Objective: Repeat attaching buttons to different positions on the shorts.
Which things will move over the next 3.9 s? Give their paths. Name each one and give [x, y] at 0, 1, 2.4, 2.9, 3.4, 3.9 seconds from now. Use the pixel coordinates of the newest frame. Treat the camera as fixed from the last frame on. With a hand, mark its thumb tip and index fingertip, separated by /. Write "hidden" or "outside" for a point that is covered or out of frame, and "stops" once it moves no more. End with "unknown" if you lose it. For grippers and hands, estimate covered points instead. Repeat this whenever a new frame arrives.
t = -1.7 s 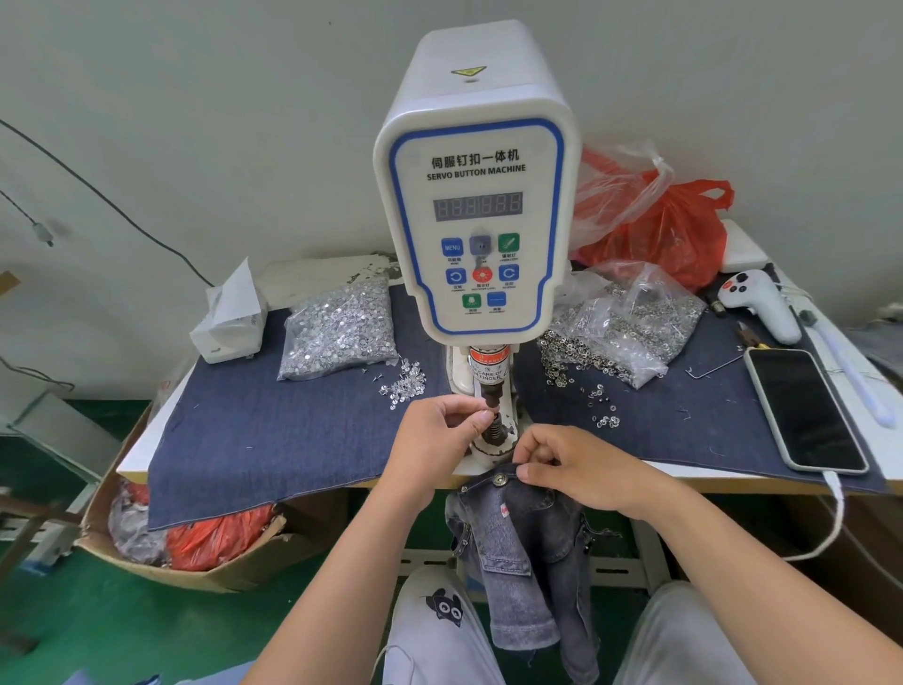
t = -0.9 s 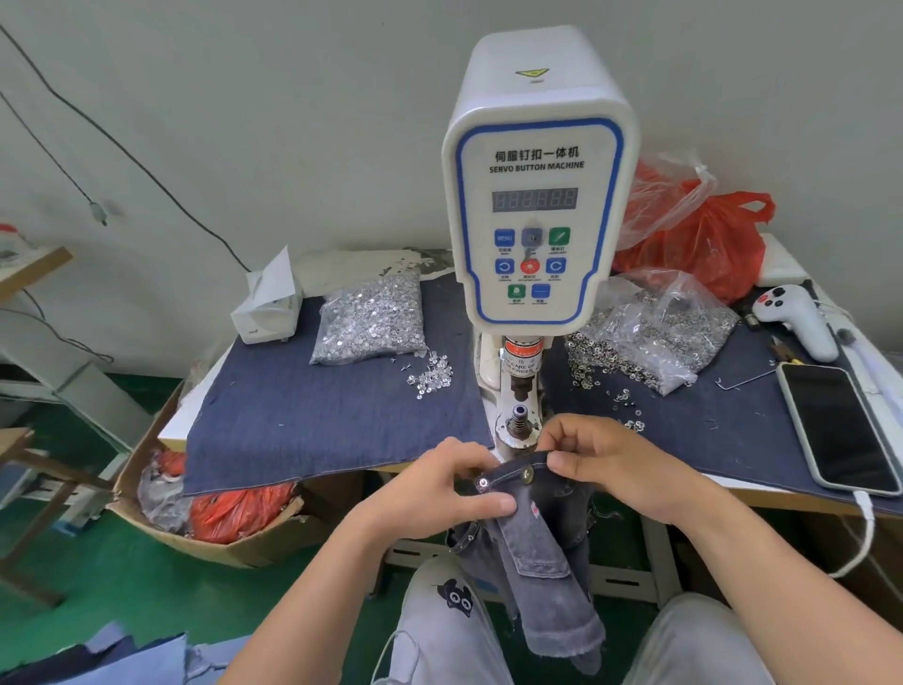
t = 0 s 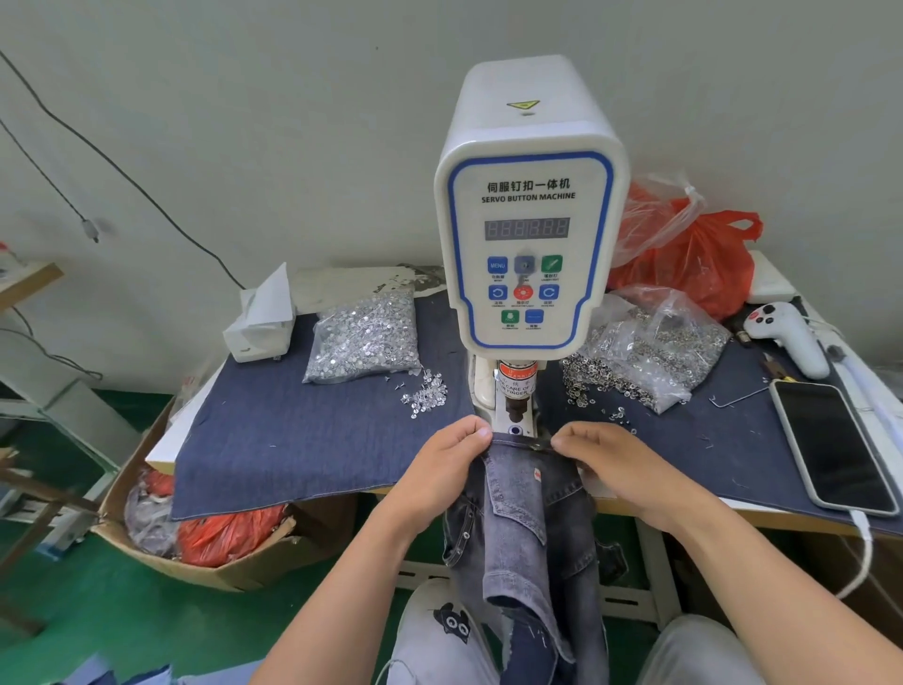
gray denim shorts: [525, 544] [525, 534] [526, 540] [513, 564] [529, 561] [508, 573]
left hand: [490, 429]/[491, 455] [481, 425]/[487, 448] [483, 435]/[485, 463] [468, 445]/[483, 463] [488, 448]/[457, 452] [496, 496]/[508, 490]
right hand: [550, 438]/[563, 466] [543, 418]/[543, 452] [544, 433]/[543, 459] [556, 464]/[534, 451] [534, 465]/[539, 485] [555, 438]/[549, 502]

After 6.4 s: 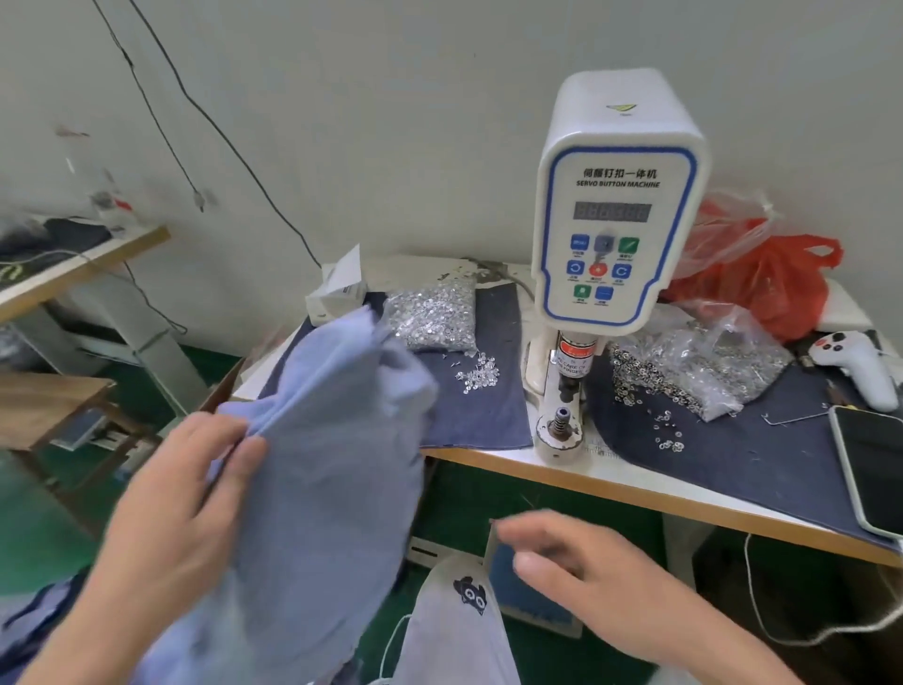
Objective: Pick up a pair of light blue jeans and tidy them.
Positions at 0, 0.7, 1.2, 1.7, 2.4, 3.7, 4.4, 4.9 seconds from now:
light blue jeans: hidden [626, 500] [548, 540] [667, 619] [530, 597] [547, 614] [563, 615] [572, 612]

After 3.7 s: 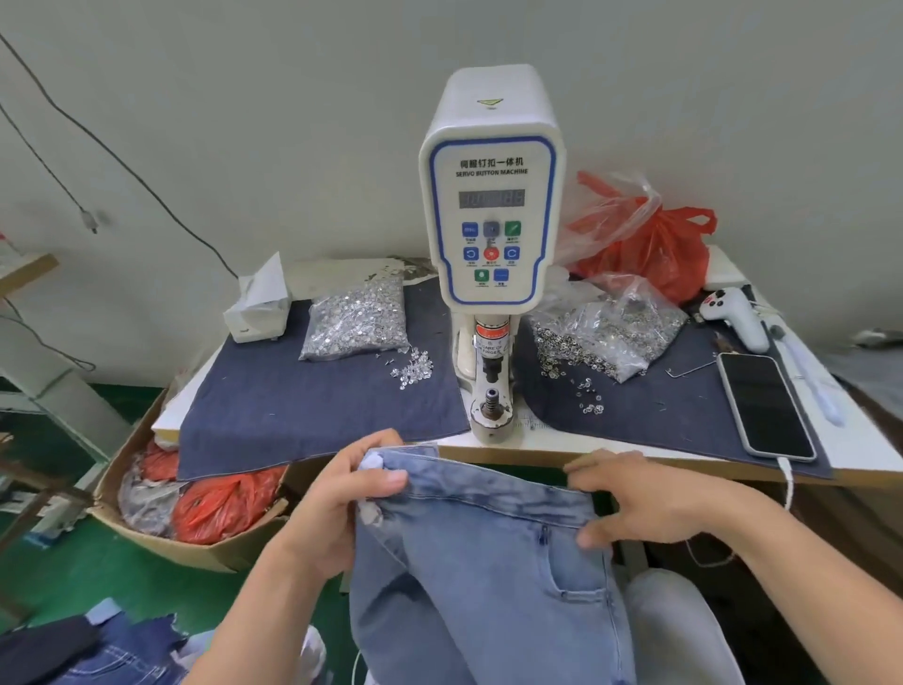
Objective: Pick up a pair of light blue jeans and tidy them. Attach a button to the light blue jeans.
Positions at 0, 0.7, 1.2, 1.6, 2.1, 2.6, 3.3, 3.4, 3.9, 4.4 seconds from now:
light blue jeans: [487, 579] [502, 577] [511, 573] [496, 572] [469, 520] [465, 521] [463, 524] [462, 524] [460, 524] [460, 536]
small silver button cap: hidden hidden hidden hidden hidden [522, 364] [500, 377] [499, 377] [501, 377] hidden
left hand: [411, 484]/[389, 478] [499, 487]/[510, 502] [455, 521]/[446, 484] [459, 505]/[458, 523] [445, 401]/[436, 420] [444, 412]/[437, 427] [444, 412]/[438, 427] [443, 412]/[437, 427] [445, 409]/[441, 424] [440, 436]/[445, 455]
right hand: [573, 540]/[571, 514] [518, 464]/[515, 445] [526, 510]/[539, 513] [577, 396]/[572, 404] [563, 368]/[567, 375] [519, 368]/[522, 378] [490, 382]/[487, 387] [490, 382]/[486, 387] [502, 383]/[491, 385] [492, 483]/[485, 483]

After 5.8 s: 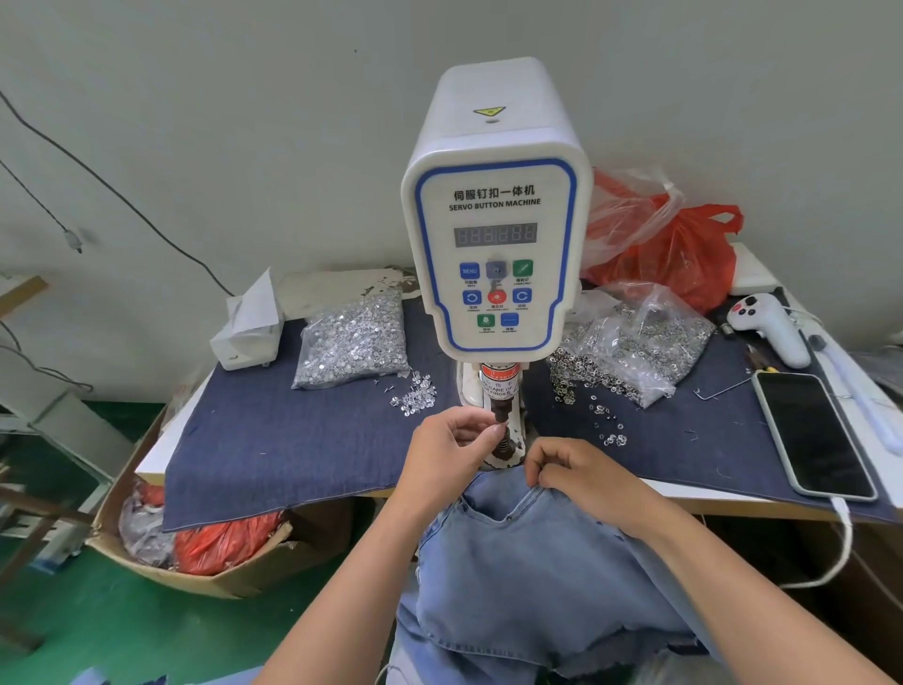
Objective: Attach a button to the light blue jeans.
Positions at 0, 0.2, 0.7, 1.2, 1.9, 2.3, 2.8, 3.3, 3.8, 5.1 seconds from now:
light blue jeans: [529, 579] [530, 580] [530, 579] [529, 583] [503, 593] [512, 564] [508, 540] [515, 547] [508, 546] [516, 598]
left hand: [500, 426]/[501, 426] [498, 429]/[504, 423] [498, 428]/[503, 427] [472, 432]/[483, 423] [484, 492]/[477, 518] [465, 427]/[462, 457] [460, 421]/[446, 453] [455, 426]/[446, 457] [457, 425]/[448, 456] [503, 484]/[490, 522]
right hand: [539, 475]/[530, 484] [540, 476]/[530, 483] [538, 475]/[529, 486] [542, 476]/[529, 485] [541, 511]/[547, 514] [537, 437]/[545, 461] [527, 426]/[545, 448] [530, 425]/[534, 447] [531, 427]/[533, 447] [520, 491]/[533, 510]

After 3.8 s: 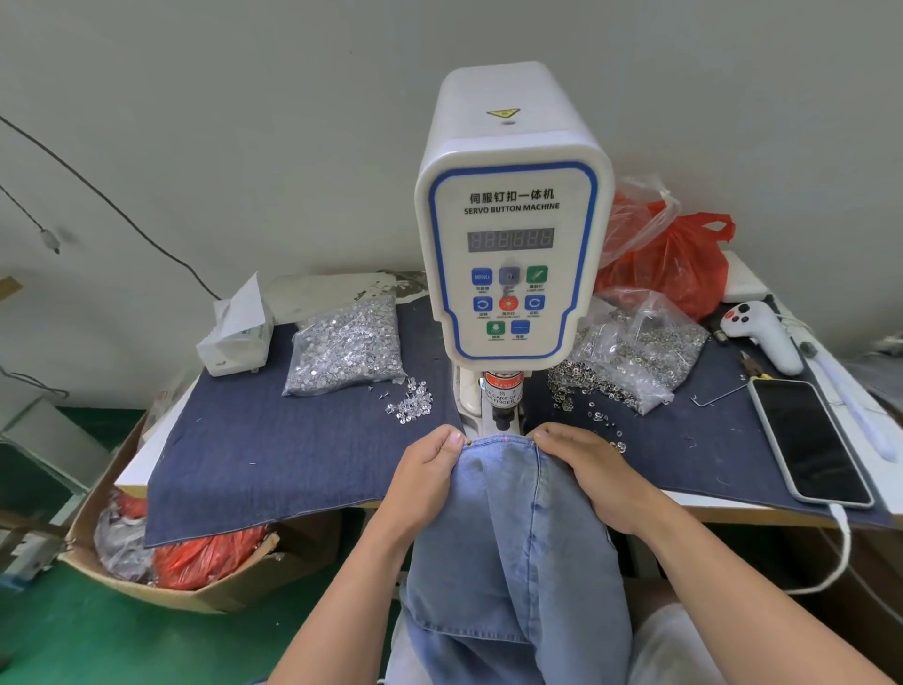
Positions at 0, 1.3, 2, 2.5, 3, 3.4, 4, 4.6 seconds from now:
light blue jeans: [511, 558] [523, 614] [544, 603] [511, 585] [507, 583] [508, 589] [508, 592] [511, 597]
left hand: [456, 433]/[447, 465] [507, 495]/[494, 534] [510, 519]/[496, 511] [480, 445]/[456, 478] [475, 447]/[448, 478] [477, 450]/[451, 480] stops
right hand: [532, 435]/[536, 456] [526, 503]/[540, 522] [544, 486]/[582, 506] [601, 401]/[598, 400] [591, 396]/[592, 413] [510, 426]/[512, 430] [506, 427]/[507, 429] [505, 429]/[503, 438]

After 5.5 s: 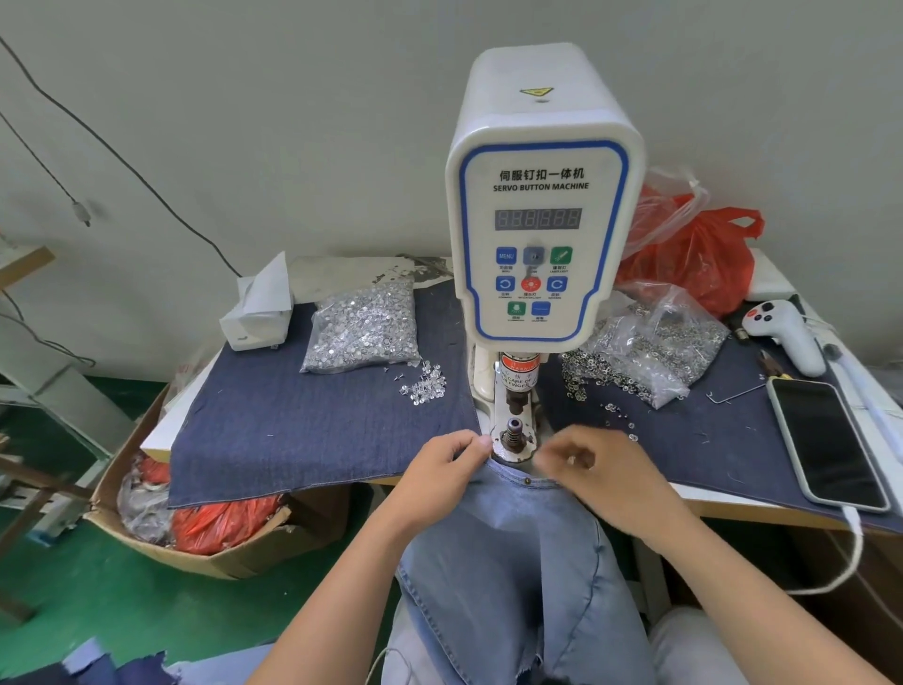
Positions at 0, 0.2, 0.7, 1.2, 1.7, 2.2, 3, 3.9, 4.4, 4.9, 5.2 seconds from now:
light blue jeans: [518, 576] [527, 584] [533, 580] [538, 571] [541, 574] [540, 579] [537, 577] [542, 578] [547, 592] [541, 578] [532, 558]
left hand: [489, 434]/[464, 465] [487, 439]/[473, 477] [403, 404]/[411, 398] [413, 392]/[412, 395] [406, 385]/[407, 393] [456, 395]/[450, 396] [488, 410]/[489, 406] [515, 419]/[514, 421] [515, 508]/[521, 498] [502, 454]/[491, 475] [489, 439]/[484, 461]
right hand: [535, 455]/[536, 462] [530, 498]/[540, 488] [557, 470]/[562, 475] [555, 468]/[559, 472] [554, 470]/[560, 473] [552, 470]/[558, 475] [551, 471]/[557, 474] [549, 472]/[558, 476] [547, 487]/[552, 497] [559, 471]/[563, 475] [559, 452]/[560, 464]

